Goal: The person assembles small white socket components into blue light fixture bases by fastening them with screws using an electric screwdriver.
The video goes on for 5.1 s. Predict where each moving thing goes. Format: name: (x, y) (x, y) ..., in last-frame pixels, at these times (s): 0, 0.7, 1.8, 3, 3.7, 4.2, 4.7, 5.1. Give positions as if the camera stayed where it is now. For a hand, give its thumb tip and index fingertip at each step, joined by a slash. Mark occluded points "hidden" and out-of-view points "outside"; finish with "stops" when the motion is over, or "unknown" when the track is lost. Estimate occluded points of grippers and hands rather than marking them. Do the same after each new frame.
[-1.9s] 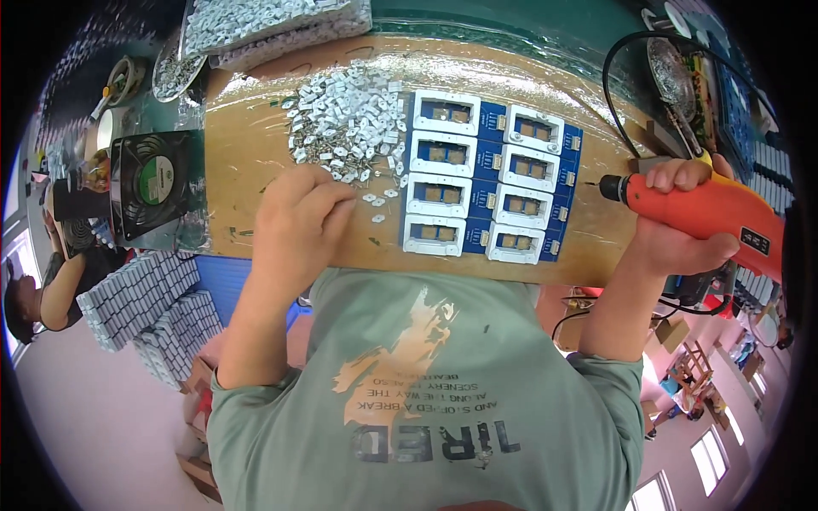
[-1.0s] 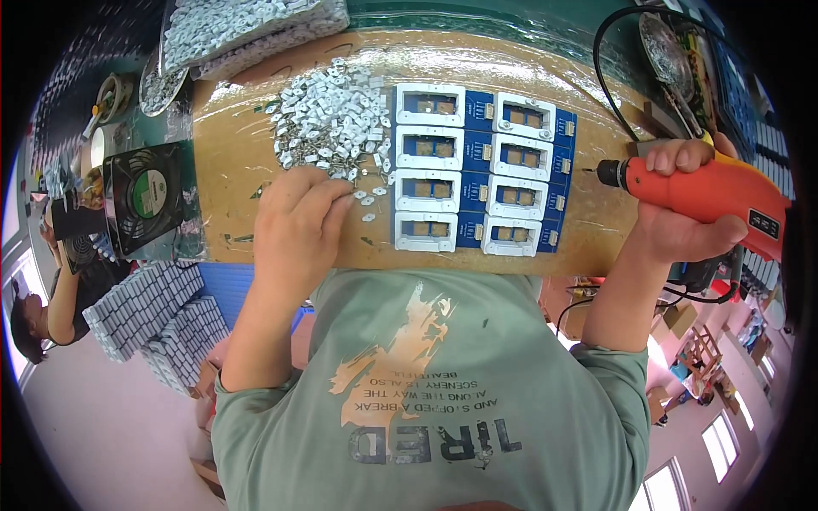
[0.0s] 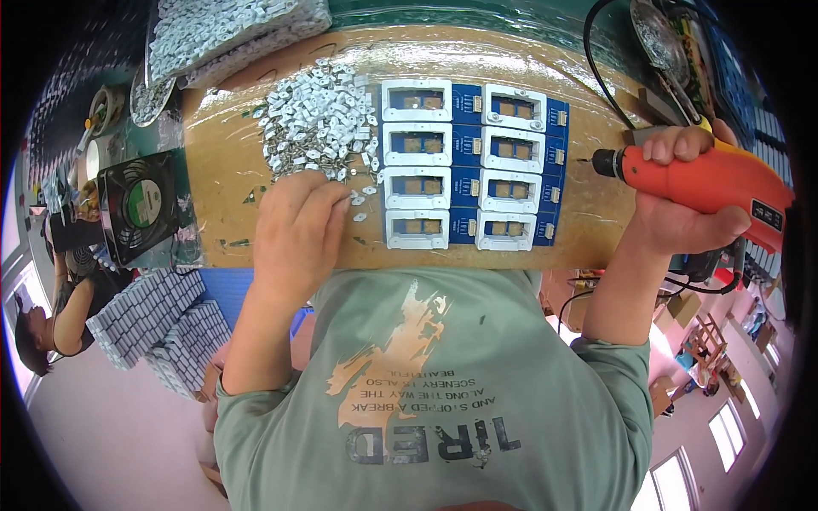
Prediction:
orange electric screwdriver: (709, 183) (714, 201) (732, 177) (717, 203) (714, 191) (709, 185) stops
left hand: (340, 203)/(341, 191) (365, 199)/(371, 181) (511, 144)/(520, 123) (337, 202)/(337, 192) (350, 182)/(348, 169) (333, 209)/(331, 201) (343, 218)/(343, 206) (356, 228)/(352, 220)
right hand: (747, 267)/(715, 118) (733, 278)/(707, 120) (744, 301)/(659, 55) (741, 279)/(719, 134) (741, 266)/(715, 122) (745, 268)/(718, 122) (743, 278)/(721, 126) (742, 279)/(721, 126)

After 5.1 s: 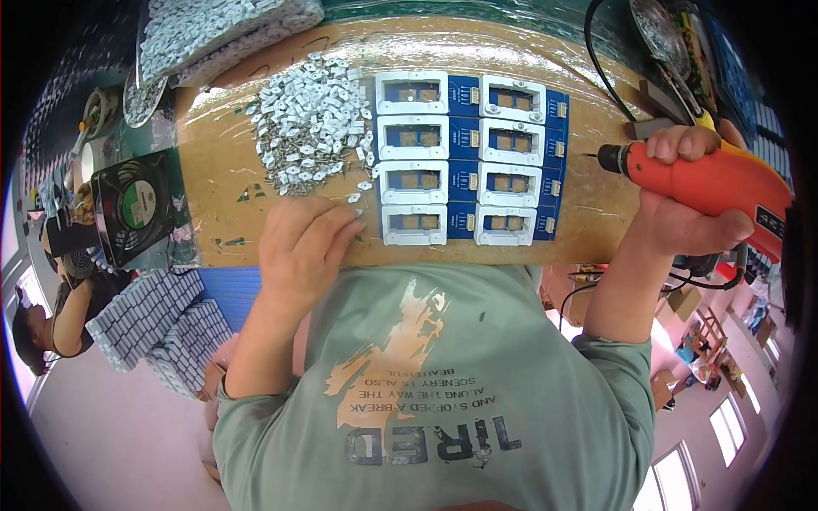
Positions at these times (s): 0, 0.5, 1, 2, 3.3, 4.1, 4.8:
orange electric screwdriver: (712, 181) (714, 189) (726, 224) (731, 232) (725, 239) (713, 205) (710, 198)
left hand: (353, 224)/(348, 216) (353, 224)/(351, 214) (458, 192)/(469, 177) (523, 166)/(528, 153) (406, 155)/(405, 136) (354, 215)/(360, 204) (343, 208)/(343, 197)
right hand: (747, 275)/(724, 119) (745, 281)/(721, 120) (738, 330)/(739, 147) (722, 354)/(710, 125) (734, 340)/(745, 158) (736, 298)/(722, 139) (741, 299)/(723, 132)

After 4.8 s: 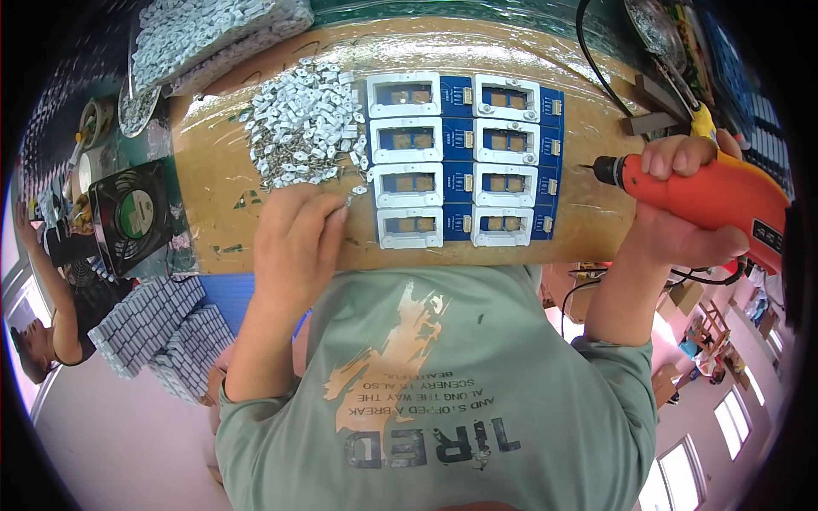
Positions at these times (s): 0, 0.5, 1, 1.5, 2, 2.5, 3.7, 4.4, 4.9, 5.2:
orange electric screwdriver: (709, 193) (721, 221) (703, 242) (693, 231) (676, 263) (693, 233) (713, 198) stops
small white oval socket component: (349, 201) (420, 177) (500, 155) hidden hidden hidden hidden hidden hidden hidden
small white oval socket component: (359, 189) (359, 189) (359, 189) (359, 189) (359, 189) (359, 189) (359, 189) (354, 182) (360, 184) (390, 176)
left hand: (339, 212)/(338, 202) (363, 206)/(363, 190) (480, 163)/(487, 149) (485, 164)/(487, 150) (486, 167)/(483, 155) (486, 167)/(481, 152) (348, 201)/(349, 188) (346, 192)/(347, 182) (347, 197)/(351, 186) (378, 191)/(379, 177)
right hand: (743, 295)/(721, 126) (738, 324)/(732, 145) (707, 374)/(704, 110) (691, 365)/(655, 76) (634, 399)/(614, 117) (690, 354)/(639, 74) (738, 282)/(722, 128) (739, 281)/(718, 126) (736, 283)/(712, 124) (736, 288)/(712, 121)

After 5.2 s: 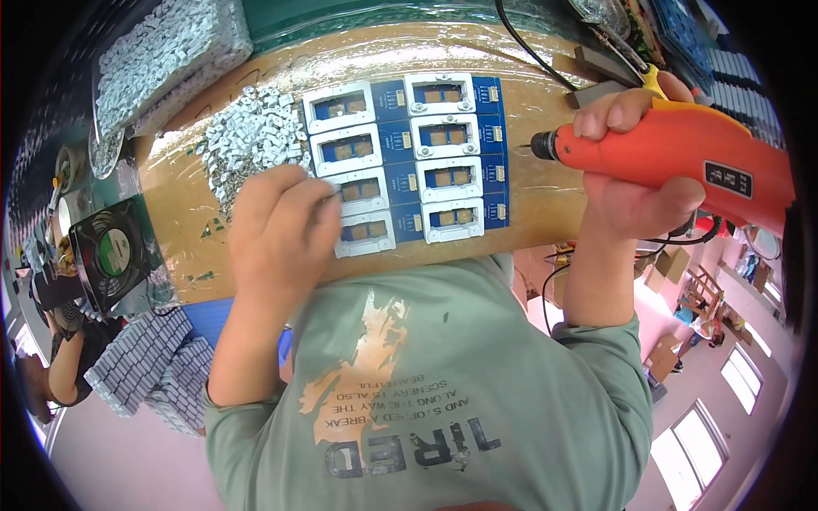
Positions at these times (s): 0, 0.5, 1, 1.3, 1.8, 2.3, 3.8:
orange electric screwdriver: (675, 151) (662, 226) (651, 230) (648, 221) (638, 224) (691, 182) (669, 161)
left hand: (329, 204)/(326, 190) (454, 173)/(451, 160) (454, 172)/(452, 163) (456, 174)/(453, 163) (463, 176)/(465, 152) (311, 167)/(303, 139) (305, 226)/(303, 210)
right hand: (711, 241)/(654, 73) (686, 365)/(664, 101) (665, 365)/(636, 102) (651, 360)/(601, 103) (629, 323)/(582, 92) (718, 265)/(691, 104) (714, 246)/(669, 90)

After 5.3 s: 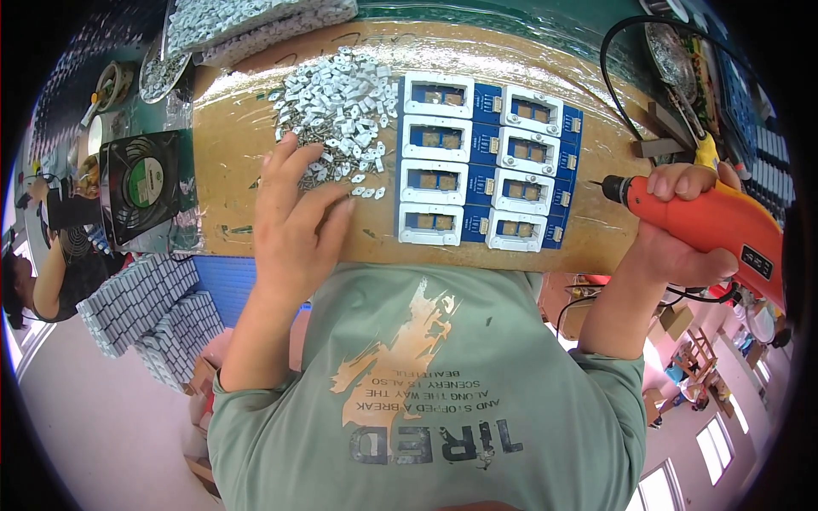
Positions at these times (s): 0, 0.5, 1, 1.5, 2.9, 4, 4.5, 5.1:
orange electric screwdriver: (712, 224) (712, 225) (710, 219) (709, 219) (716, 233) (676, 318) (654, 342) (679, 316)
left hand: (342, 204)/(342, 191) (343, 180)/(350, 170) (334, 200)/(335, 187) (341, 203)/(339, 197) (344, 195)/(347, 186) (495, 205)/(502, 196) (499, 210)/(502, 195) (502, 201)/(504, 199)
right hand: (733, 302)/(721, 161) (732, 307)/(723, 162) (735, 306)/(721, 156) (734, 305)/(721, 155) (723, 314)/(723, 166) (649, 444)/(696, 221) (592, 448)/(632, 259) (659, 441)/(703, 228)

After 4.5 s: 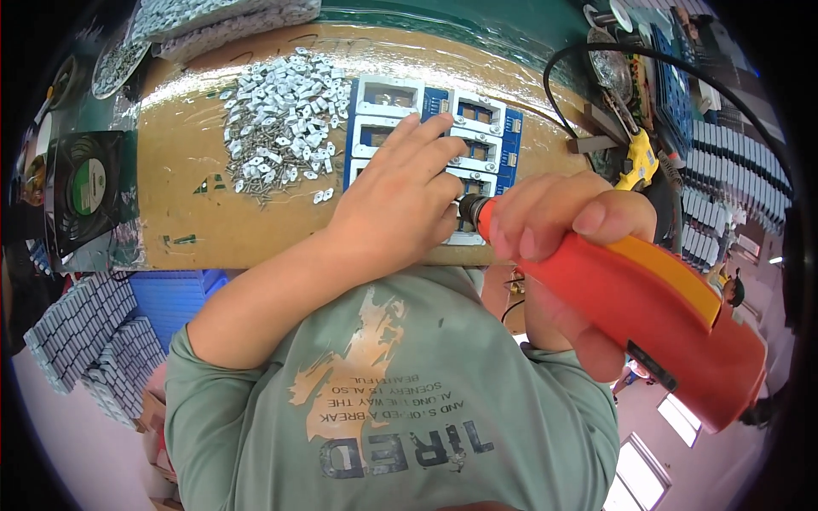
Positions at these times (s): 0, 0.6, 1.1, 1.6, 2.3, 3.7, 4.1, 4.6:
orange electric screwdriver: (620, 294) (636, 271) (629, 272) (613, 298) (652, 227) (644, 220) stops
left hand: (443, 208)/(446, 193) (446, 198)/(448, 196) (446, 202)/(448, 196) (444, 209)/(447, 194) (281, 199)/(275, 191) (284, 196)/(280, 189) (267, 199)/(262, 188) (285, 202)/(287, 190)
right hand: (581, 406)/(590, 224) (640, 388)/(650, 191) (616, 385)/(620, 194) (569, 395)/(568, 217) (671, 287)/(660, 171) (669, 288)/(651, 160) stops

